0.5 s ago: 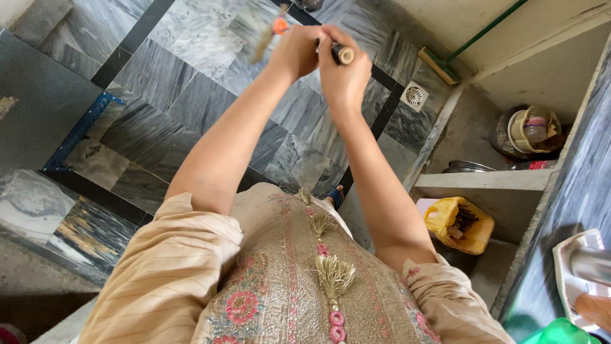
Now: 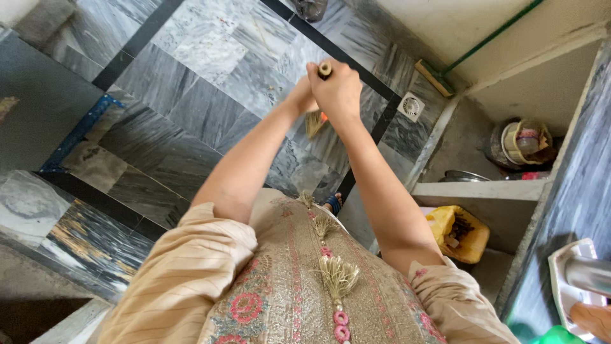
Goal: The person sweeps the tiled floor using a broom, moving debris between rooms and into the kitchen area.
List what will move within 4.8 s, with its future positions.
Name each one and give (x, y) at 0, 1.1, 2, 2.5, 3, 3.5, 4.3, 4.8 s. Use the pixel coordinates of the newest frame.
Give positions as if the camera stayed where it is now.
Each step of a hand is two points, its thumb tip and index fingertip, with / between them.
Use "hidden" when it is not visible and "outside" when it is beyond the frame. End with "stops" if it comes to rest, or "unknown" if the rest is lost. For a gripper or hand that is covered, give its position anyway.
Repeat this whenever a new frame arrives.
grass broom with black handle and orange collar: (320, 115) (303, 37) outside outside outside outside outside outside
left hand: (336, 94)/(337, 78) (308, 52)/(310, 58) outside outside outside outside outside outside
right hand: (308, 64)/(319, 70) (283, 37)/(290, 46) outside outside outside outside outside outside

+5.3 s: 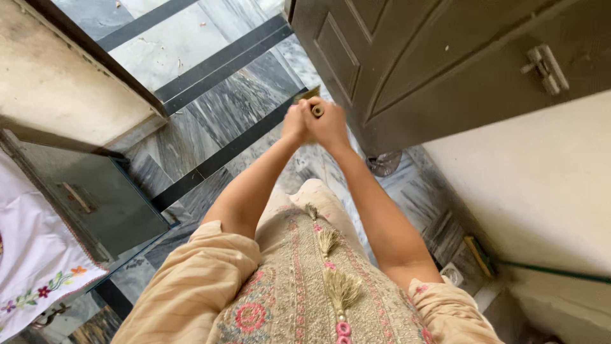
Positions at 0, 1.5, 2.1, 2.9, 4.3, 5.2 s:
grass broom with black handle and orange collar: (309, 98) outside (237, 50) (258, 184) outside outside
left hand: (317, 113)/(308, 111) outside (252, 23)/(248, 35) (269, 132)/(264, 142) (260, 3)/(256, 5) outside
right hand: (301, 101)/(305, 102) outside (266, 12)/(274, 15) (293, 134)/(291, 135) outside outside

